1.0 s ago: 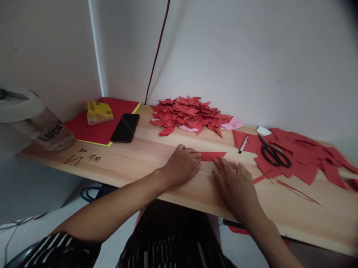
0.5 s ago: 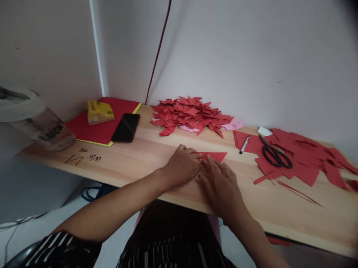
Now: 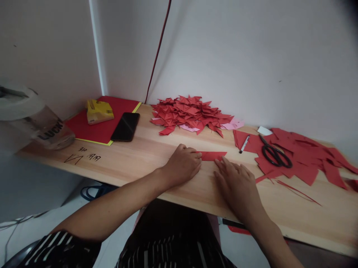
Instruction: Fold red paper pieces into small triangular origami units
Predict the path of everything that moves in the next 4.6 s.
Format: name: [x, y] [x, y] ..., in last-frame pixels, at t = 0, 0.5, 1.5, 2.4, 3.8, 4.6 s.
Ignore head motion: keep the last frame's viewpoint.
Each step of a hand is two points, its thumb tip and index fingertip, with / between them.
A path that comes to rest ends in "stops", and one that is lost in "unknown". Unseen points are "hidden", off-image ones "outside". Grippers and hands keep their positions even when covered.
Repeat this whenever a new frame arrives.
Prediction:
left hand: [201, 165]/[200, 164] [201, 165]/[200, 165] [200, 162]/[198, 164] [203, 165]/[200, 168] [201, 171]/[199, 176] [202, 172]/[199, 176]
right hand: [217, 172]/[217, 161] [204, 173]/[205, 158] [211, 160]/[214, 160] [212, 168]/[209, 169] [210, 169]/[213, 173] [215, 170]/[211, 170]

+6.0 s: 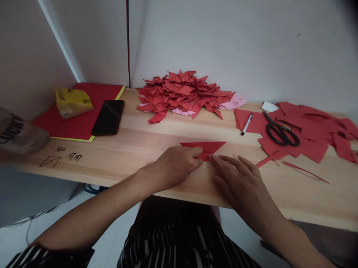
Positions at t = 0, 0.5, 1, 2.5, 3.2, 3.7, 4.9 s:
folded red paper piece: [205, 149] [204, 149] [204, 149] [195, 153] [199, 144] [198, 146] [202, 150]
left hand: [198, 164]/[193, 168] [199, 164]/[193, 167] [198, 164]/[194, 167] [192, 149]/[189, 146] [199, 142]/[202, 135] [201, 152]/[206, 147] [200, 150]/[202, 156]
right hand: [216, 174]/[210, 157] [214, 176]/[208, 159] [212, 177]/[206, 160] [205, 155]/[200, 157] [212, 148]/[208, 148] [209, 145]/[209, 149] [207, 146]/[209, 151]

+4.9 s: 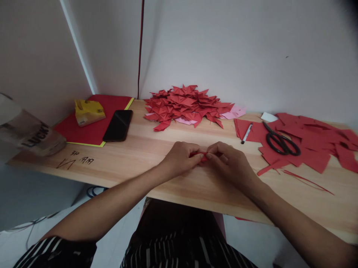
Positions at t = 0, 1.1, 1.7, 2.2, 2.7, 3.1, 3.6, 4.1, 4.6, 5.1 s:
left hand: [202, 156]/[204, 163] [204, 156]/[197, 160] [203, 162]/[205, 162] [203, 167]/[209, 161] [202, 166]/[207, 164] [202, 166]/[209, 163] [199, 166]/[203, 163] [204, 172]/[205, 169] [203, 171]/[204, 169] [202, 171]/[202, 171]
right hand: [209, 154]/[210, 158] [208, 154]/[210, 157] [210, 151]/[211, 156] [212, 151]/[211, 153] [219, 151]/[210, 147] [213, 174]/[206, 160] [214, 174]/[210, 160] [210, 177]/[209, 161] [214, 172]/[206, 158] [214, 168]/[215, 152]

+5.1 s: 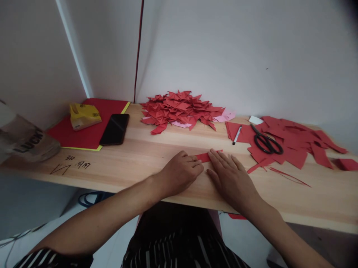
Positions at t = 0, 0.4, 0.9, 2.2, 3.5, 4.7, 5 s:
left hand: [198, 171]/[198, 171] [199, 171]/[200, 170] [199, 171]/[201, 170] [198, 171]/[199, 170] [196, 168]/[192, 171] [192, 170]/[194, 166] [199, 170]/[196, 161]
right hand: [209, 168]/[210, 153] [205, 169]/[202, 156] [206, 168]/[203, 156] [205, 177]/[207, 160] [203, 171]/[203, 158] [204, 173]/[198, 158] [209, 164]/[204, 154]

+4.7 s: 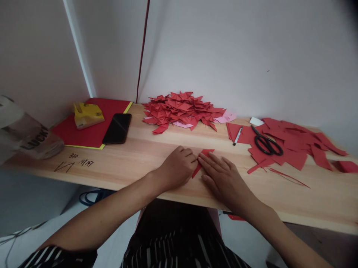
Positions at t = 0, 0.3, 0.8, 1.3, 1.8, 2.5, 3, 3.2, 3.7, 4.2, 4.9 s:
folded red paper piece: [200, 161] [201, 157] [197, 154] [199, 146] [199, 146] [199, 144] [201, 145] [199, 146] [199, 149] [198, 149] [197, 147]
left hand: [192, 170]/[194, 166] [199, 170]/[197, 161] [193, 151]/[192, 155] [196, 145]/[201, 145] [197, 143]/[198, 148] [195, 143]/[199, 146] [195, 144]/[199, 148] [194, 146]/[200, 147] [195, 148]/[201, 149] [195, 148]/[197, 149] [195, 151]/[193, 152]
right hand: [204, 173]/[198, 158] [209, 164]/[204, 154] [206, 151]/[203, 150] [203, 145]/[205, 148] [202, 145]/[203, 148] [203, 146]/[203, 149] [205, 144]/[205, 147] [205, 144]/[204, 144] [202, 145]/[202, 151] [202, 147]/[201, 151] [200, 149]/[198, 151]

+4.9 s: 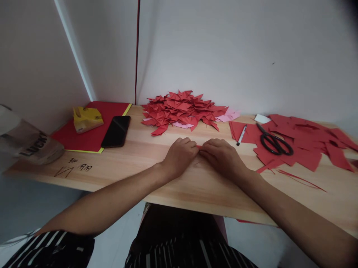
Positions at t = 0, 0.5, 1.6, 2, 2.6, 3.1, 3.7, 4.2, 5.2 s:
left hand: [197, 152]/[194, 154] [195, 157]/[194, 156] [186, 154]/[193, 146] [194, 156]/[195, 151] [193, 150]/[192, 151] [197, 147]/[195, 150] [196, 146]/[194, 148] [192, 145]/[192, 147] [196, 144]/[192, 147]
right hand: [202, 151]/[200, 153] [199, 154]/[202, 154] [196, 159]/[197, 149] [203, 155]/[204, 150] [201, 149]/[201, 150] [201, 147]/[202, 151] [205, 148]/[203, 149] stops

